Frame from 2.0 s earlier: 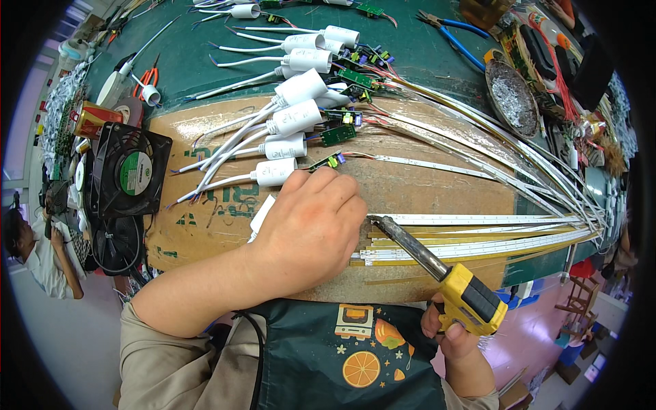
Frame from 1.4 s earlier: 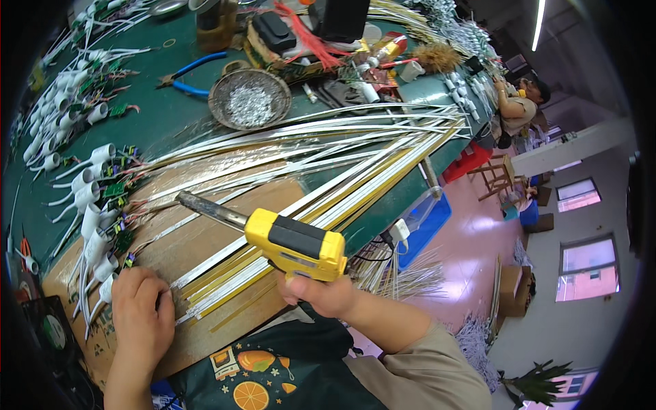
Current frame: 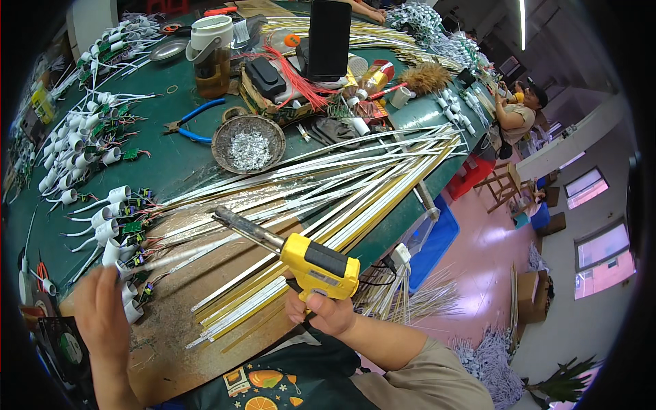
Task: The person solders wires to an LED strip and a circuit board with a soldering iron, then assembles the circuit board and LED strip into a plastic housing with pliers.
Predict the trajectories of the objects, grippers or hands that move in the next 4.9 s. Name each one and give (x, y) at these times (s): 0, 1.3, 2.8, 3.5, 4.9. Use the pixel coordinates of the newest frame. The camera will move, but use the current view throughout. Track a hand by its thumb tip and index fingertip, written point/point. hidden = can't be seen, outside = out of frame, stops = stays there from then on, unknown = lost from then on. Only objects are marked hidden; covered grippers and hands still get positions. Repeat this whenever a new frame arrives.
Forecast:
yellow soldering gun: (303, 258) (308, 257) hidden (326, 252) (304, 315)
white end cap with cable and circuit board: (112, 256) (123, 277) stops
white end cap with cable and circuit board: (112, 156) (112, 145) hidden hidden (134, 346)
long white LED strip: (320, 222) (320, 222) (320, 222) (320, 222) (297, 247)
left hand: (118, 290)/(111, 272) (128, 157)/(127, 141) (146, 316)/(143, 306) (173, 317)/(175, 311) (182, 325)/(184, 311)

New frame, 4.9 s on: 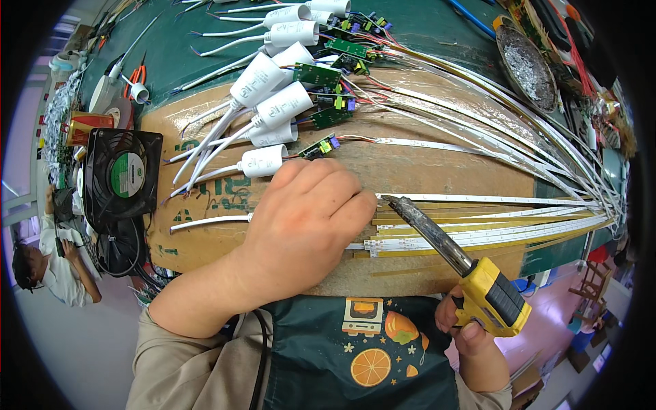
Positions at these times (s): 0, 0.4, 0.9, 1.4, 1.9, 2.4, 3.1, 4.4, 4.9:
right hand: (463, 334)/(452, 286) (464, 332)/(454, 283) (476, 330)/(459, 285) (474, 329)/(457, 279) (469, 326)/(456, 280) (470, 324)/(458, 281) (465, 326)/(451, 289) (475, 327)/(461, 284) (473, 326)/(461, 284)

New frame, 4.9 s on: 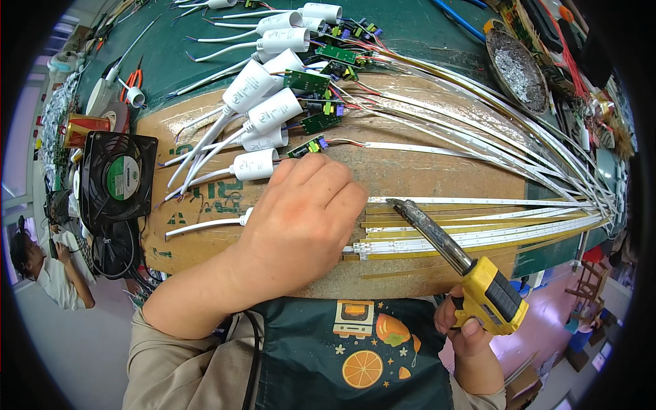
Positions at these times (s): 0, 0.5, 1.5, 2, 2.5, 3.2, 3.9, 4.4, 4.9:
yellow soldering gun: (482, 284) (477, 287) (490, 283) (491, 280) (474, 274) (588, 232) (558, 226) (556, 233) (555, 236)
white end cap with cable and circuit board: (246, 217) (247, 218) (249, 217) (247, 217) (246, 218) (244, 219) (247, 216) (246, 217) (223, 224)
long white LED strip: (486, 202) (489, 202) (490, 202) (489, 201) (487, 203) (504, 203) stops
left hand: (342, 208)/(355, 197) (341, 210)/(356, 198) (342, 214)/(358, 199) (341, 211)/(358, 198) (340, 213)/(357, 202) (336, 215)/(355, 202) (339, 214)/(357, 203) (339, 213)/(357, 204) (329, 221)/(350, 197)
right hand: (465, 328)/(453, 286) (461, 335)/(449, 291) (477, 331)/(457, 282) (474, 331)/(459, 280) (462, 326)/(450, 291) (567, 284)/(554, 227) (545, 271)/(523, 224) (536, 283)/(519, 227) (535, 287)/(520, 229)

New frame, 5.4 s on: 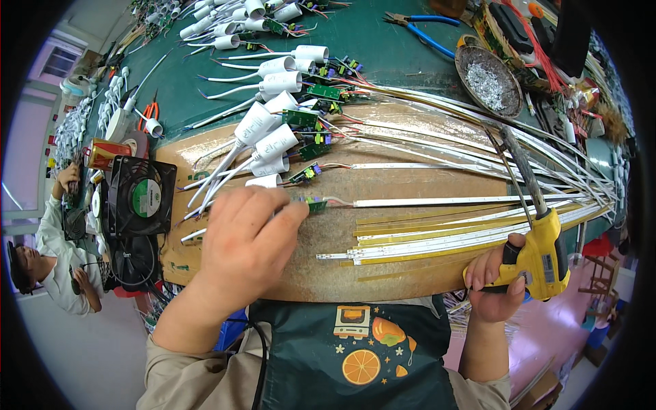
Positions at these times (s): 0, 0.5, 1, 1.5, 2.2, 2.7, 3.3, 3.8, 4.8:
white end cap with cable and circuit board: (311, 204) (269, 90) stops
long white LED strip: hidden hidden (483, 213) (487, 204) (503, 205) (494, 210) (484, 205) (479, 200) (479, 200)
left hand: (289, 221)/(302, 207) (346, 153)/(352, 138) (368, 227)/(370, 215) (363, 226)/(369, 213) (371, 240)/(370, 230) (363, 216)/(358, 212) (357, 253)/(371, 234) (356, 245)/(361, 235) (361, 246)/(366, 237)

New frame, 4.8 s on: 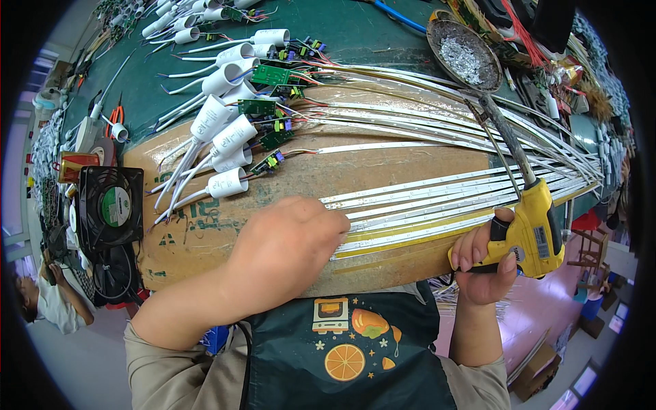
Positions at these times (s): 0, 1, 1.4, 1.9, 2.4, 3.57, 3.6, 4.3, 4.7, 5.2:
yellow soldering gun: (534, 206) (529, 207) (531, 210) (532, 208) (494, 236) (439, 262) (439, 260) (443, 264) (443, 260) (449, 257)
white end cap with cable and circuit board: hidden outside outside (215, 221) (216, 218) (217, 222) (218, 221) (219, 220) (219, 220) hidden
left hand: (334, 237)/(338, 227) (243, 18)/(250, 8) unknown
right hand: (517, 256)/(496, 204) (511, 253)/(493, 204) (515, 258)/(495, 204) (516, 259)/(496, 204) (477, 294)/(463, 235) (431, 315)/(418, 286) (432, 315)/(418, 283) (431, 318)/(422, 285) (431, 315)/(423, 276) (441, 312)/(424, 270)

